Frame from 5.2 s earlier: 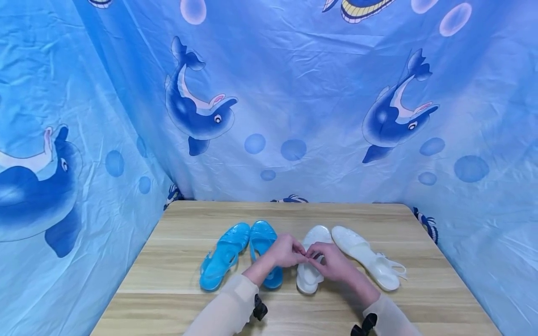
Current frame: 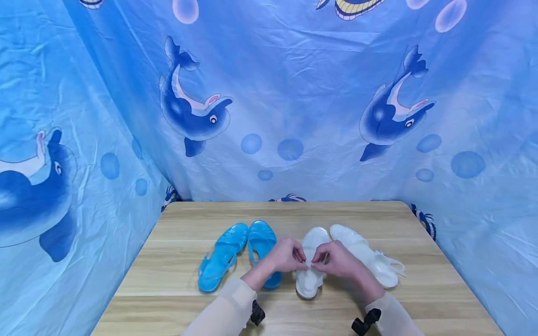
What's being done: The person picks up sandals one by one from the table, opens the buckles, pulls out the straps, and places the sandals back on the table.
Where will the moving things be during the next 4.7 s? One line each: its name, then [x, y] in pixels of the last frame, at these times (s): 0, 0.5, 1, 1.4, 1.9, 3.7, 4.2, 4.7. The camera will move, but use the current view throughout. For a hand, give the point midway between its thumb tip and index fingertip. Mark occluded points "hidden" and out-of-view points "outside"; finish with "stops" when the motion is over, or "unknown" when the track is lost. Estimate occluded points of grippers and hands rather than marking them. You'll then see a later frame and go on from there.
white strap sandal: [311, 261] [311, 261] [305, 260] [303, 254] stops
white strap sandal: [366, 255] [366, 255] [366, 255] [364, 255] [355, 257] [351, 259] stops
left hand: [303, 268] [298, 262] [290, 257] [299, 247] [328, 253] [364, 265] stops
right hand: [308, 268] [312, 244] [366, 232] [368, 251] [359, 261] [368, 269] stops

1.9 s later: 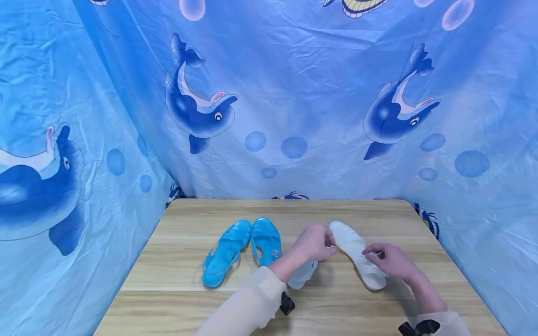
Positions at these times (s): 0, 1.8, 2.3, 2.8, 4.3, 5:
left hand: [332, 251] [368, 263] stops
right hand: [362, 259] [371, 267] [367, 264] [367, 267] [365, 265] [365, 263]

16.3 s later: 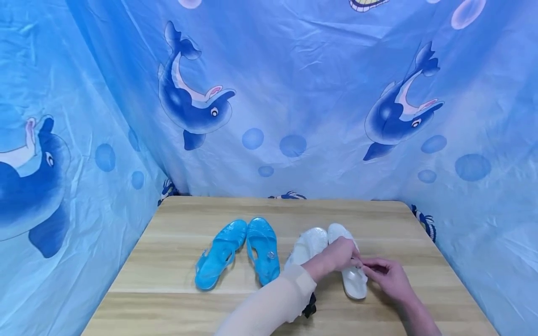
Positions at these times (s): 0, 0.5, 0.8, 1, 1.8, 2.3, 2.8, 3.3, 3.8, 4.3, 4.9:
left hand: [360, 267] [360, 265] [360, 266] [359, 265] [365, 255] [367, 260] [355, 264] stops
right hand: [359, 268] [360, 268] [359, 267] [359, 268] [367, 264] [402, 262] [360, 265] stops

